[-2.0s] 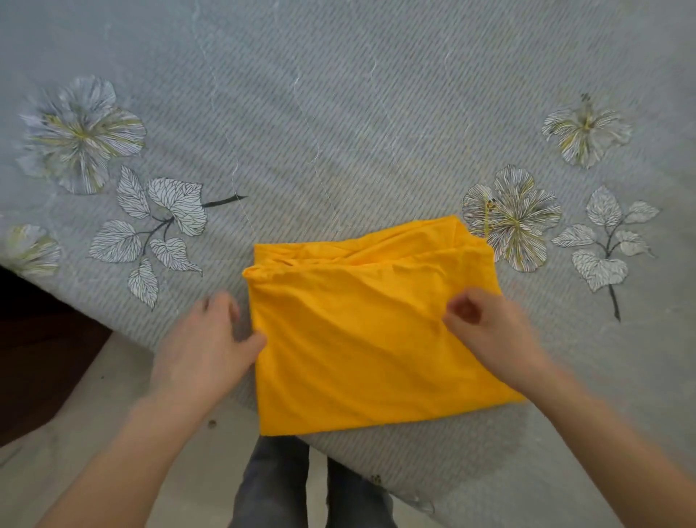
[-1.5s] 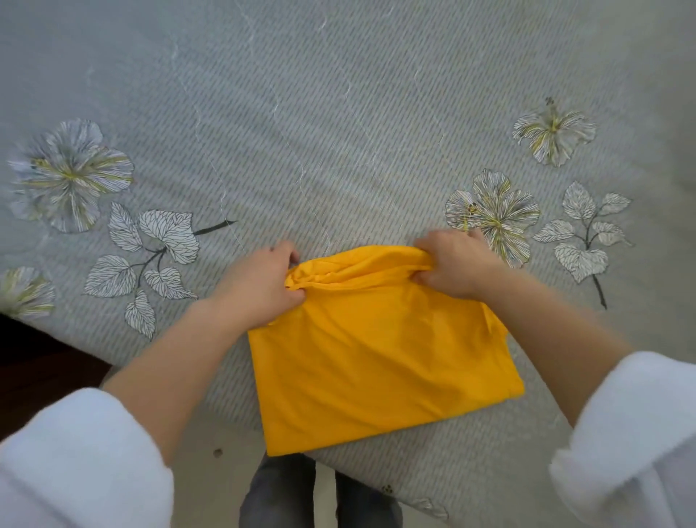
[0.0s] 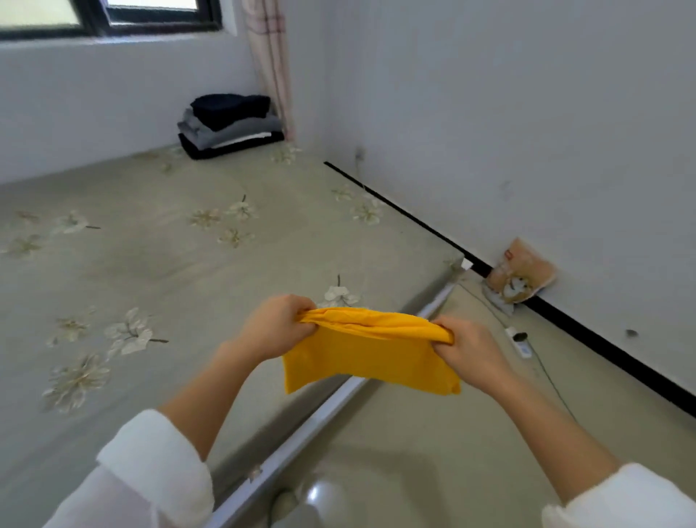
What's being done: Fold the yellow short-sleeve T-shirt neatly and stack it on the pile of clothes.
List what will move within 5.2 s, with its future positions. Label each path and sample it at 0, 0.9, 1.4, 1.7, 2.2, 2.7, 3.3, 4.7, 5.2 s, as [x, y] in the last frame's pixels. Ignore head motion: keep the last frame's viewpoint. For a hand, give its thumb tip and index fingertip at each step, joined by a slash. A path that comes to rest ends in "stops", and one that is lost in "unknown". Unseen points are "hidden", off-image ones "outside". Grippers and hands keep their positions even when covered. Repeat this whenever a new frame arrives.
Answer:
yellow T-shirt: [372, 346] [518, 227] [556, 179] [548, 150] [489, 122] [417, 99] [328, 67] [230, 96] [230, 96]
left hand: [312, 322]/[314, 324] [482, 203]/[482, 206] [521, 166]/[524, 166] [517, 143]/[524, 138] [464, 120]/[464, 118] [395, 98]/[397, 95] [304, 65]/[302, 64] [223, 101]/[211, 103] [240, 97]/[229, 100]
right hand: [435, 341]/[426, 335] [562, 229]/[555, 229] [589, 179]/[586, 179] [575, 150]/[572, 146] [507, 118]/[504, 116] [427, 93]/[424, 94] [333, 61]/[332, 63] [251, 97]/[244, 96] [263, 91]/[254, 89]

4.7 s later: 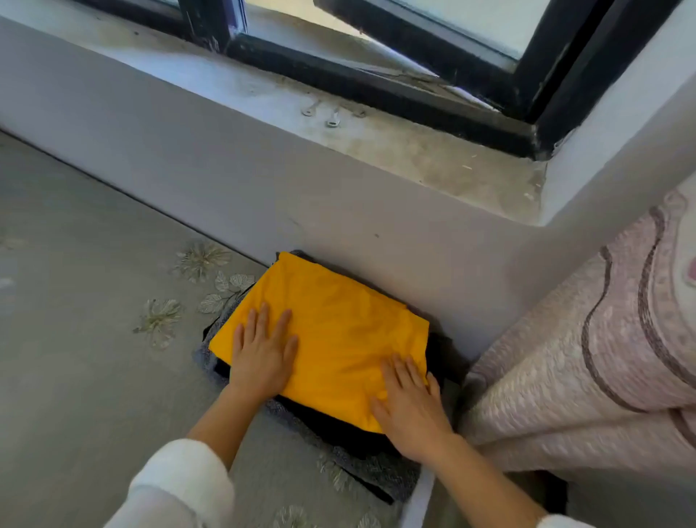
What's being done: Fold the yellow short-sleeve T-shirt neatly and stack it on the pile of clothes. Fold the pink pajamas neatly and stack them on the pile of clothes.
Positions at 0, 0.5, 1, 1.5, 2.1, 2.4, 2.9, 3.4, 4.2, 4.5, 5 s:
left hand: [295, 333]/[284, 305] [288, 402]/[269, 369] outside unknown
right hand: [370, 392]/[382, 352] [385, 450]/[398, 390] outside unknown

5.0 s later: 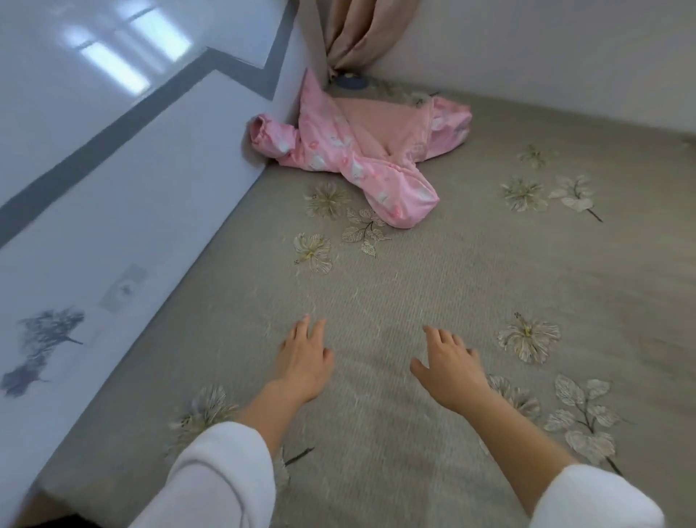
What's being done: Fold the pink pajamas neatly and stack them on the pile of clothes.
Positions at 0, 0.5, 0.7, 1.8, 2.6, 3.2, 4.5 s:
pink hooded pajama top: [364, 144] [364, 144] [364, 144] [392, 260] [424, 420] [419, 437] [440, 404]
left hand: [327, 343]/[318, 314] [340, 288]/[331, 270] [341, 291]/[332, 272] [333, 335]/[326, 309] [397, 503]/[399, 441] [388, 505]/[393, 466] [428, 381]/[422, 348]
right hand: [411, 353]/[426, 321] [402, 299]/[415, 280] [398, 265]/[414, 244] [411, 389]/[414, 343] [498, 485]/[525, 485] [429, 494]/[424, 447] [491, 449]/[477, 414]

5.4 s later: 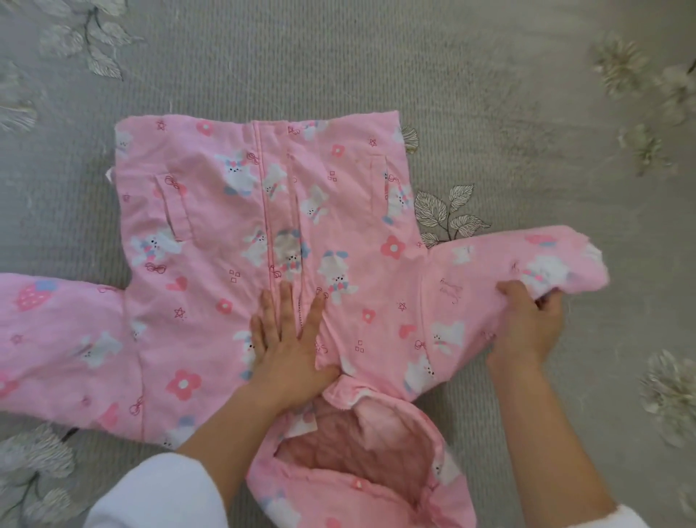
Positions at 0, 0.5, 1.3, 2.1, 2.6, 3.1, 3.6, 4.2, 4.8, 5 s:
pink hooded pajama top: [281, 283] [274, 281] [251, 291] [285, 317] [281, 355] [278, 367] [282, 336] [286, 377] [288, 340] [290, 330]
left hand: [340, 365]/[313, 288] [330, 352]/[312, 286] [145, 303]/[117, 270] outside/[235, 459] [283, 525]/[291, 468] [208, 440]/[208, 421] [287, 372]/[289, 315] [274, 376]/[292, 392] [169, 316]/[173, 265] [255, 314]/[229, 257]
right hand: [499, 283]/[515, 268] [338, 299]/[333, 261] [316, 312]/[328, 262] [484, 451]/[476, 383] outside [360, 333]/[376, 328] [314, 471]/[315, 400] [345, 437]/[355, 444] [307, 253]/[319, 247] [316, 270]/[314, 241]

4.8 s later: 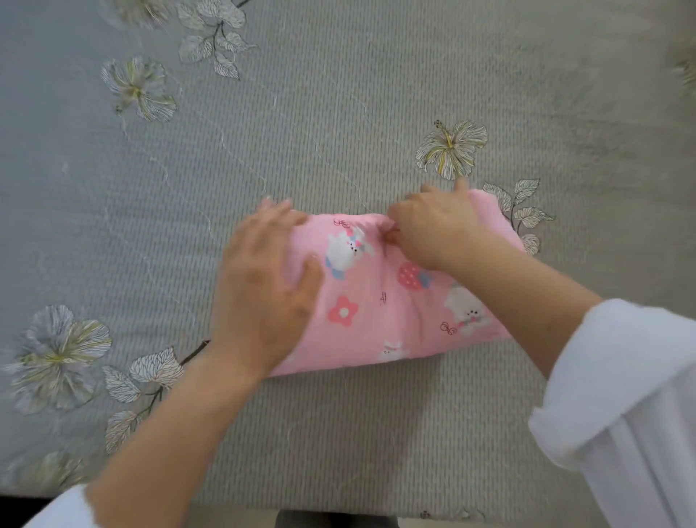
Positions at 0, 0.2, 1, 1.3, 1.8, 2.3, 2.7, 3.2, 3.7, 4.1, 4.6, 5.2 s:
pink hooded pajama top: [381, 288] [377, 285] [368, 296] [370, 311] [428, 414] outside outside outside outside outside outside outside
left hand: [310, 249]/[308, 216] [351, 269]/[330, 223] [291, 254]/[306, 230] [283, 270]/[232, 258] [286, 354]/[274, 343] outside outside outside outside outside outside outside
right hand: [392, 224]/[400, 222] [397, 241]/[395, 216] [444, 249]/[457, 215] [442, 267]/[472, 267] [557, 437]/[583, 405] outside outside outside outside outside outside outside

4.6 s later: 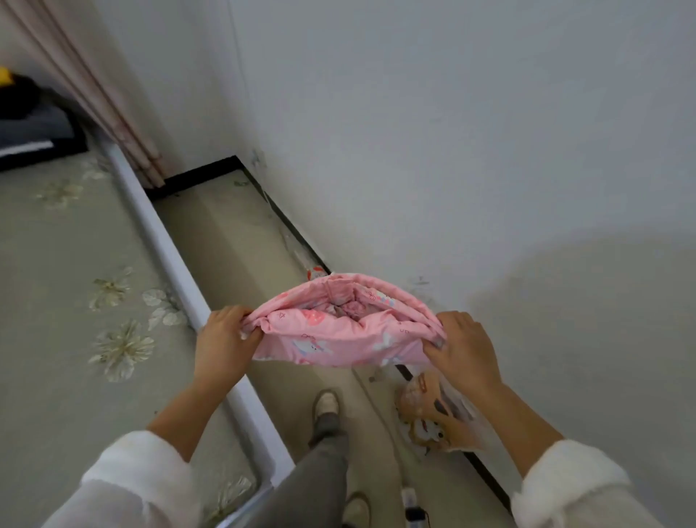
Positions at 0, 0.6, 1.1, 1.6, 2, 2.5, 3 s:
pink hooded pajama top: [344, 324] [225, 177] [140, 97] [12, 19] outside outside outside
left hand: [259, 327]/[249, 325] [159, 200]/[151, 199] [83, 134]/[78, 127] outside outside outside outside
right hand: [432, 340]/[441, 333] [292, 172]/[297, 164] [198, 89]/[201, 85] [70, 20]/[77, 18] outside outside outside

